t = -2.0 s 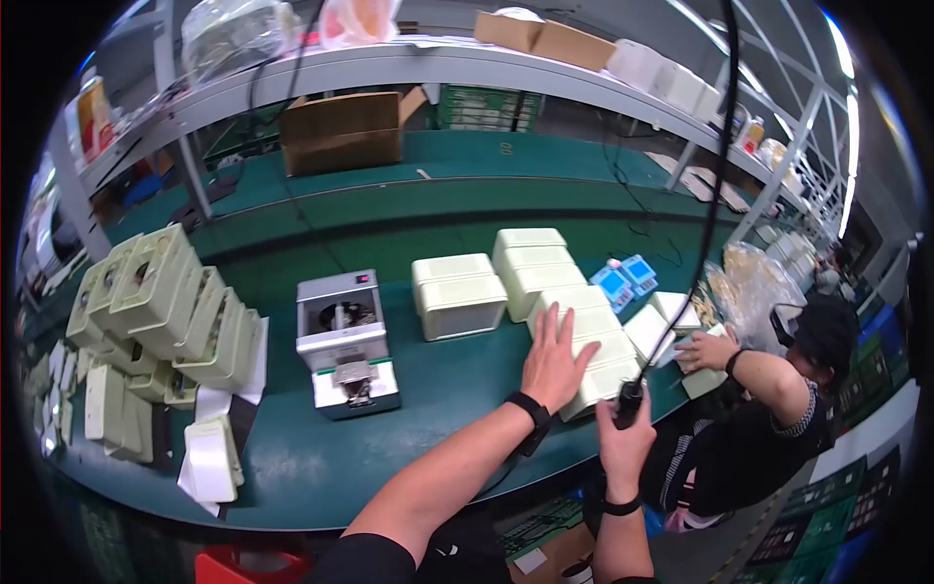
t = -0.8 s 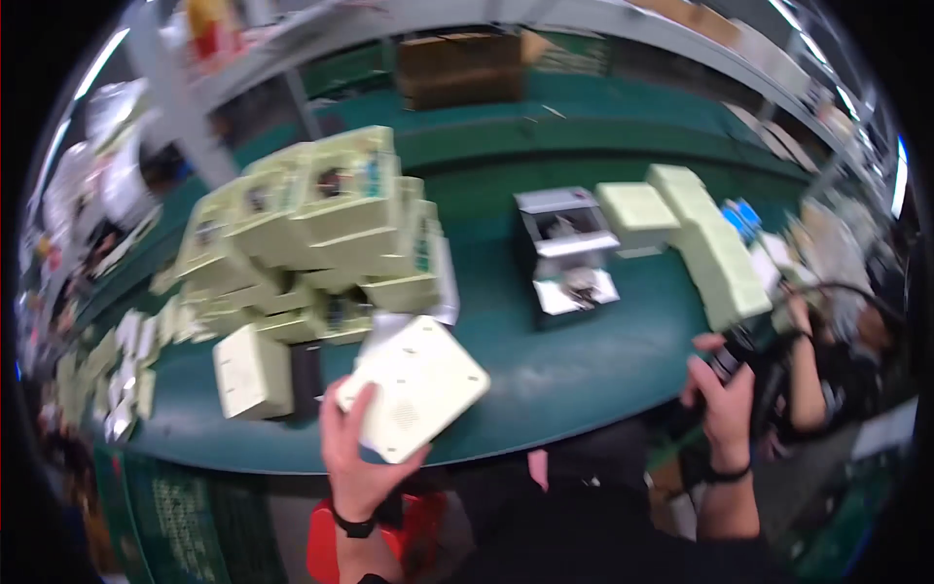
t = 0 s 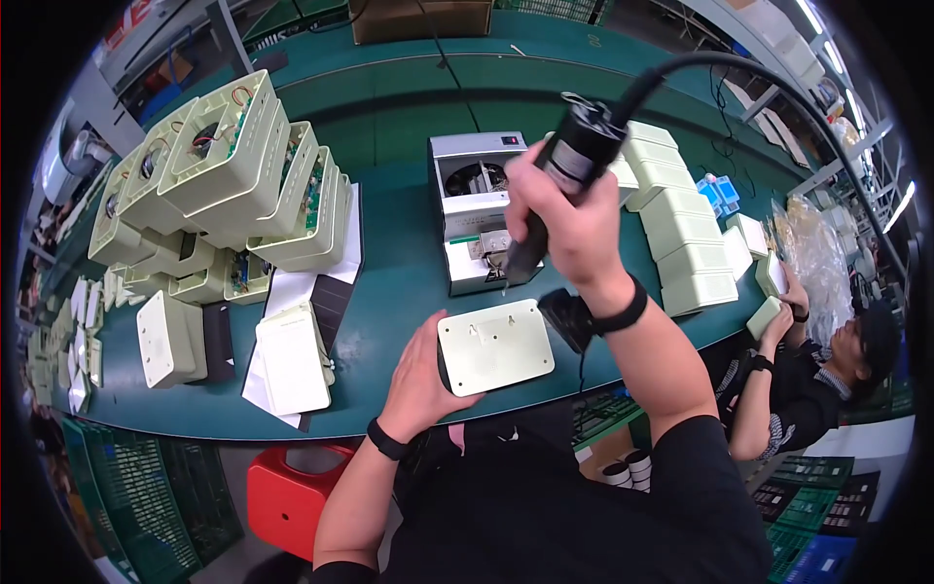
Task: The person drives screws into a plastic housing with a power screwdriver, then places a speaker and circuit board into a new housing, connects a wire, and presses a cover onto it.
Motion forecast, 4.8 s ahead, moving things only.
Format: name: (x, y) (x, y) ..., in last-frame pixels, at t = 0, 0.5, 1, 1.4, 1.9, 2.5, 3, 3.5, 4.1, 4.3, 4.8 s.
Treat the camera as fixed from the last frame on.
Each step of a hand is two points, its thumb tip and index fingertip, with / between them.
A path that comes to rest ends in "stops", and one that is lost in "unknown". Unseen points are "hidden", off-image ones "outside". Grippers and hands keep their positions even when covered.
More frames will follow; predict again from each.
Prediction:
black corded power screwdriver: (562, 178) (638, 256) (620, 261) (604, 268) (631, 253) (571, 258) (525, 264) (607, 211) (610, 254) (613, 265) (590, 273)
pale green closed plastic housing: (495, 347) (495, 347) (494, 349) (495, 350) (503, 347) (513, 339) (507, 341) (520, 334) stops
left hand: (478, 390)/(441, 312) (479, 388)/(445, 311) (477, 390)/(444, 315) (479, 389)/(444, 316) (484, 385)/(453, 314) (501, 377)/(473, 304) (504, 377)/(472, 304) (504, 375)/(474, 302) stops
right hand: (513, 173)/(518, 174) (594, 244)/(596, 224) (578, 259)/(585, 242) (563, 261)/(571, 249) (572, 242)/(577, 231) (520, 259)/(526, 234) (474, 273)/(486, 254) (566, 193)/(569, 180) (574, 242)/(574, 224) (580, 255)/(580, 236) (550, 268)/(559, 256)

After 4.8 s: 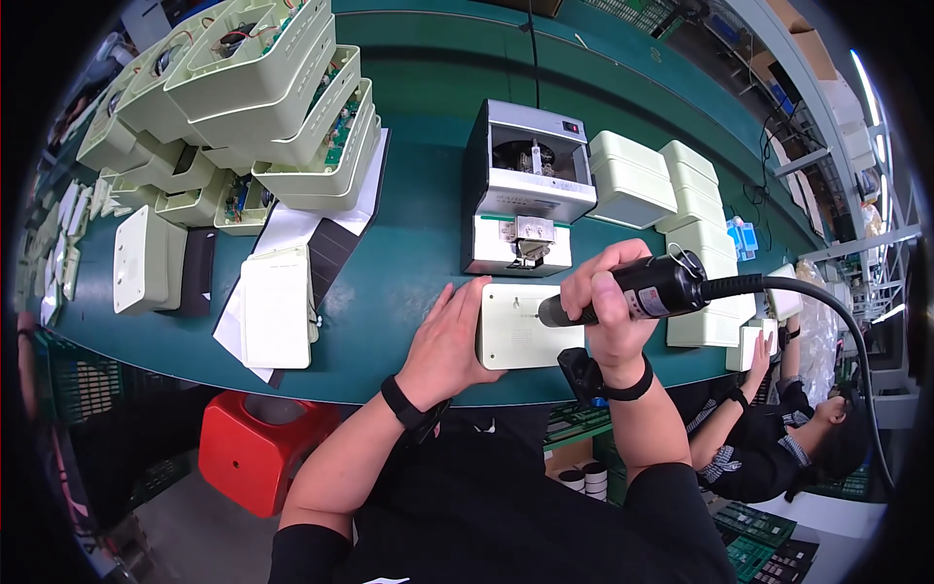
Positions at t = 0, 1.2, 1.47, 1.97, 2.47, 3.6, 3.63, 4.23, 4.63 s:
black corded power screwdriver: (630, 292) (583, 373) (581, 364) (681, 283) (686, 343) (626, 365) (628, 367) (723, 376) (729, 418)
pale green closed plastic housing: (528, 326) (530, 321) (526, 320) (533, 325) (476, 333) (475, 336) (475, 336) (490, 336) (623, 306)
left hand: (503, 366)/(490, 278) (504, 361)/(490, 278) (503, 363)/(488, 278) (503, 362)/(491, 282) (456, 373)/(429, 297) (453, 374)/(427, 298) (453, 374)/(427, 298) (453, 361)/(458, 298) (580, 320)/(609, 278)
right hand: (592, 276)/(602, 265) (530, 382)/(555, 342) (516, 369)/(538, 338) (647, 253)/(641, 230) (687, 329)/(681, 299) (579, 365)/(593, 332) (578, 365)/(592, 332) (747, 370)/(725, 347) (740, 407)/(728, 390)

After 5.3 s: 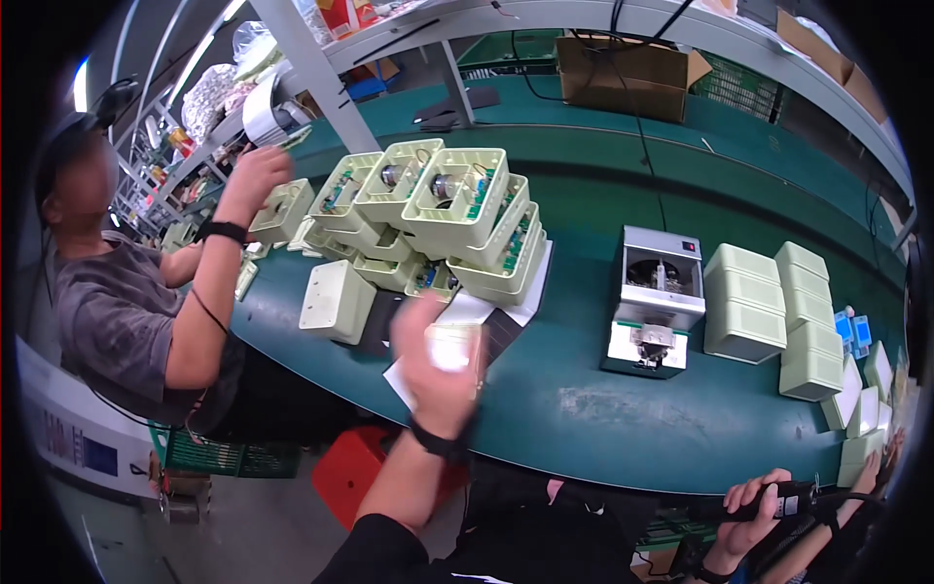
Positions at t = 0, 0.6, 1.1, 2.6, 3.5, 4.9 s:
black corded power screwdriver: (756, 502) (740, 493) (771, 424) (723, 372) (724, 375) (724, 314)
pale green closed plastic housing: (333, 299) (331, 324) (601, 430) (612, 423) hidden (644, 420)
left hand: (482, 337)/(437, 303) (354, 359)/(305, 328) (563, 464)/(582, 397) (583, 453)/(584, 376) unknown
right hand: (774, 487)/(771, 477) (759, 477)/(759, 467) (765, 397)/(767, 383) (693, 355)/(702, 349) (689, 367)/(701, 353) (693, 300)/(699, 290)

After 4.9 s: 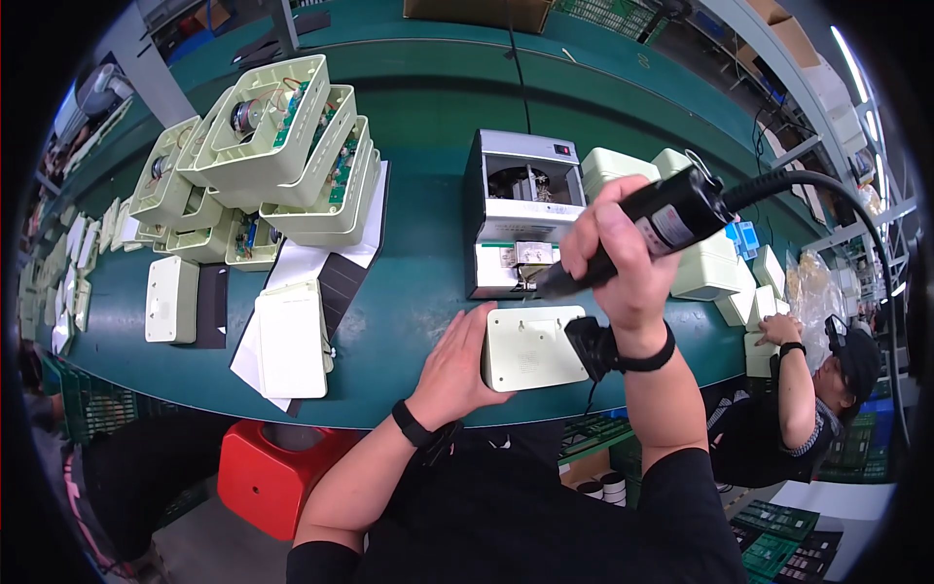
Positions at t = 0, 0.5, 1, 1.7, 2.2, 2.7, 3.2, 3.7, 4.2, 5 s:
black corded power screwdriver: (639, 229) (582, 282) (568, 278) (648, 255) (641, 208) (670, 312) (630, 312) (677, 276) (643, 366) (579, 391)
right hand: (598, 215)/(601, 201) (532, 278)/(544, 257) (516, 277)/(529, 258) (621, 230)/(613, 222) (619, 183)/(615, 174) (645, 301)/(643, 275) (584, 305)/(598, 290) (634, 253)/(637, 235) (614, 368)/(610, 322) (515, 405)/(532, 366)

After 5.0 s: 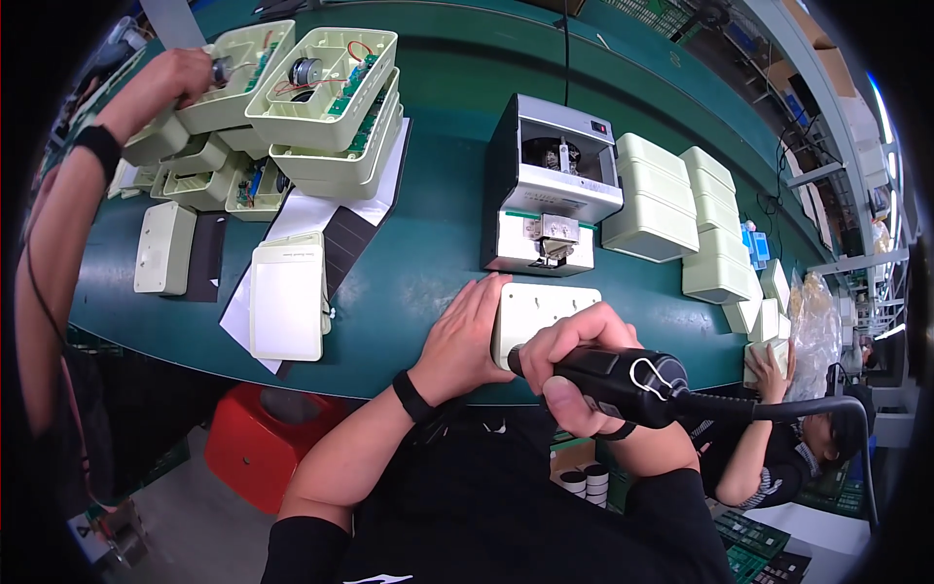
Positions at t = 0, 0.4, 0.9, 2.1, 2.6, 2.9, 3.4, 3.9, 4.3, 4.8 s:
black corded power screwdriver: (601, 378) (640, 356) (688, 231) (671, 365) (728, 348) (686, 353) (705, 427) (688, 418) (668, 396) (673, 384)
pale green closed plastic housing: (544, 321) (540, 323) (518, 323) (515, 323) (484, 341) (492, 315) (608, 342) (653, 260) stops
left hand: (512, 364)/(505, 276) (512, 362)/(499, 276) (489, 365)/(467, 275) (484, 361)/(469, 278) (444, 350)/(430, 277) (452, 344)/(437, 279) (562, 353)/(565, 303) (605, 346)/(613, 286) (214, 265)/(164, 257) (181, 297)/(128, 283)
right hand: (533, 387)/(555, 347) (576, 367)/(593, 324) (664, 202)/(664, 195) (642, 360)/(649, 328) (742, 327)/(730, 310) (680, 331)/(679, 320) (703, 406)/(713, 398) (691, 400)/(699, 393) (677, 375)/(683, 365) (674, 360)/(684, 349)

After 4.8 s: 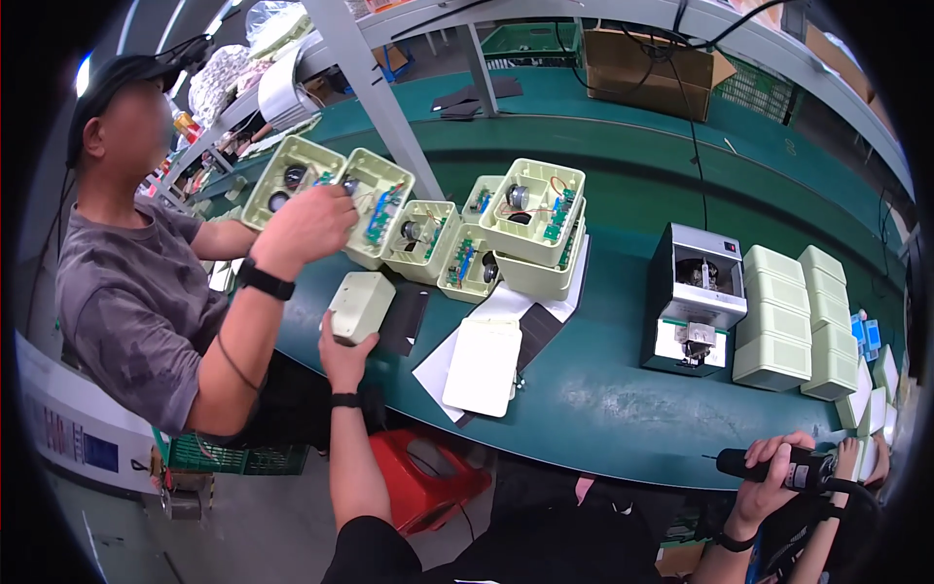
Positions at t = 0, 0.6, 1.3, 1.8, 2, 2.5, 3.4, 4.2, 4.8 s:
black corded power screwdriver: (776, 467) (795, 405) (786, 324) (798, 345) (796, 352) (784, 358) (795, 341) (766, 392) (752, 391)
pale green closed plastic housing: (360, 307) (636, 430) (659, 413) (659, 413) (659, 412) (659, 414) (667, 419) (673, 419) (677, 419)
left hand: (376, 342)/(324, 313) (594, 470)/(611, 399) (627, 446)/(629, 364) (627, 446)/(629, 366) (627, 446)/(629, 366) (628, 449)/(627, 369) (636, 451)/(639, 372) unknown
right hand: (780, 446)/(789, 436) (788, 378)/(793, 373) (761, 294)/(760, 296) (781, 315)/(778, 316) (778, 326)/(779, 326) (765, 337)/(767, 335) (778, 313)/(778, 308) (738, 381)/(744, 366) (727, 380)/(736, 367)

